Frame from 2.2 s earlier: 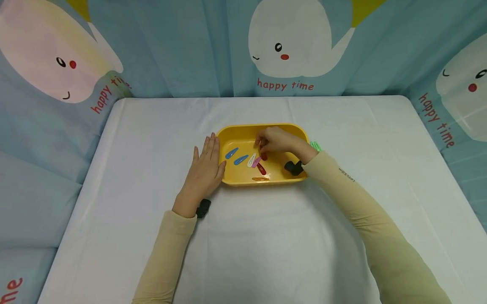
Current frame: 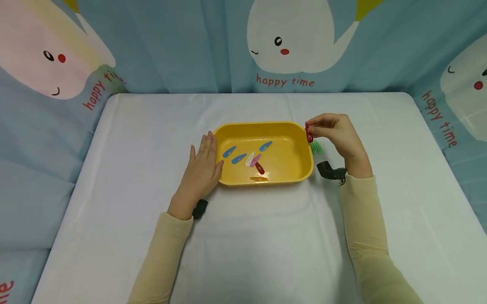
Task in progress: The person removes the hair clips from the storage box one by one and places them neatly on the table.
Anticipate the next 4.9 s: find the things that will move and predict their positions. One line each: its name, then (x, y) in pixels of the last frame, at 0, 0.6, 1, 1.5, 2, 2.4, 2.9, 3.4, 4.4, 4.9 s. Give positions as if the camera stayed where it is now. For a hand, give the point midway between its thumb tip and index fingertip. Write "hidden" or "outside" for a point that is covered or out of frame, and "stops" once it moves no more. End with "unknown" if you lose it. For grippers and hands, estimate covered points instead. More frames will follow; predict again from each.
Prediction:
red hair clip: (309, 134) (324, 134) (329, 139) (326, 145) stops
right hand: (304, 126) (320, 128) (324, 133) (322, 139) (321, 140) (321, 139) (322, 139) stops

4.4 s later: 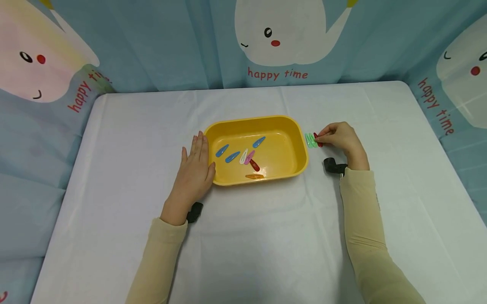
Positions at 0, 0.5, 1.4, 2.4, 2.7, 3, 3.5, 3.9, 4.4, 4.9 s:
right hand: (315, 138) (318, 137) (323, 130) (310, 127) (307, 128) (300, 131) (277, 135) (258, 137) (249, 149) (251, 158)

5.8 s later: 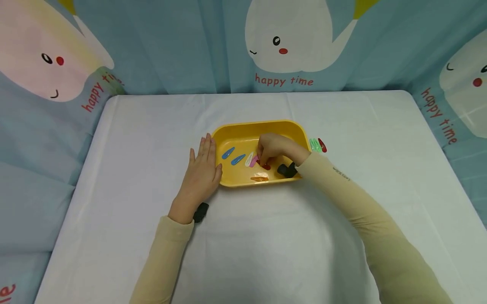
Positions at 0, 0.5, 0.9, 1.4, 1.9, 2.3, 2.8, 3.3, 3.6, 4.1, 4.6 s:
red hair clip: (263, 165) (266, 165) (265, 162) (266, 156) (275, 149) (284, 146) (292, 145) (305, 139) (311, 137) (319, 135) (324, 136)
right hand: (258, 164) (261, 164) (260, 161) (262, 154) (271, 147) (282, 144) (291, 143) (304, 137) (311, 135) (318, 133) (323, 133)

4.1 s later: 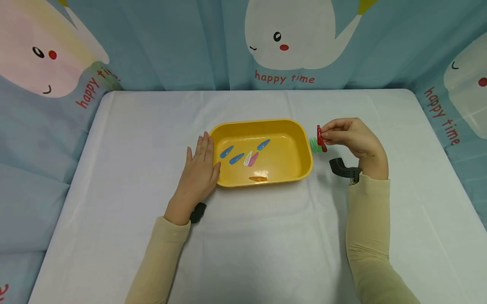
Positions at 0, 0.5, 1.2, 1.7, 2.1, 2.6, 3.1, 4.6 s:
red hair clip: (320, 135) (325, 136) (328, 141) stops
right hand: (319, 133) (324, 133) (327, 138) (328, 139) (325, 141) (326, 140) (326, 139) (329, 131)

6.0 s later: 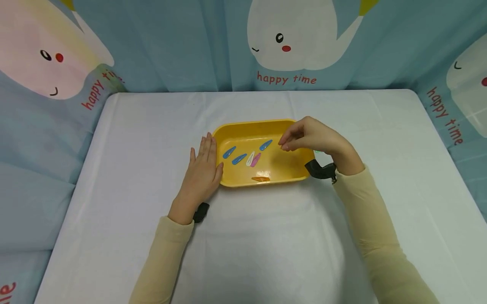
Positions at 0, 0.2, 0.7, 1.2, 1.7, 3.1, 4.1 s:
orange hair clip: (261, 179) (261, 179) (261, 179) (261, 179) (264, 178) (273, 166) (283, 149)
right hand: (278, 147) (268, 153) (256, 167) (259, 177) (268, 179) (274, 165) (283, 151)

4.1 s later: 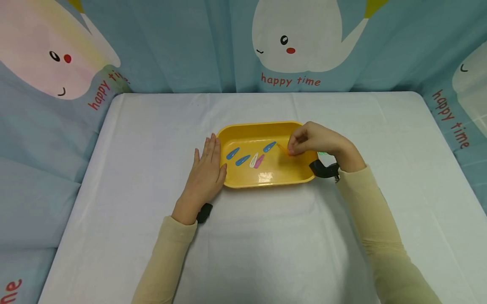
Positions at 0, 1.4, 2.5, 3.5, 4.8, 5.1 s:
orange hair clip: (287, 150) (319, 138) (333, 134) (339, 135) (341, 142) (341, 144)
right hand: (287, 153) (319, 142) (334, 138) (338, 138) (342, 144) (341, 145)

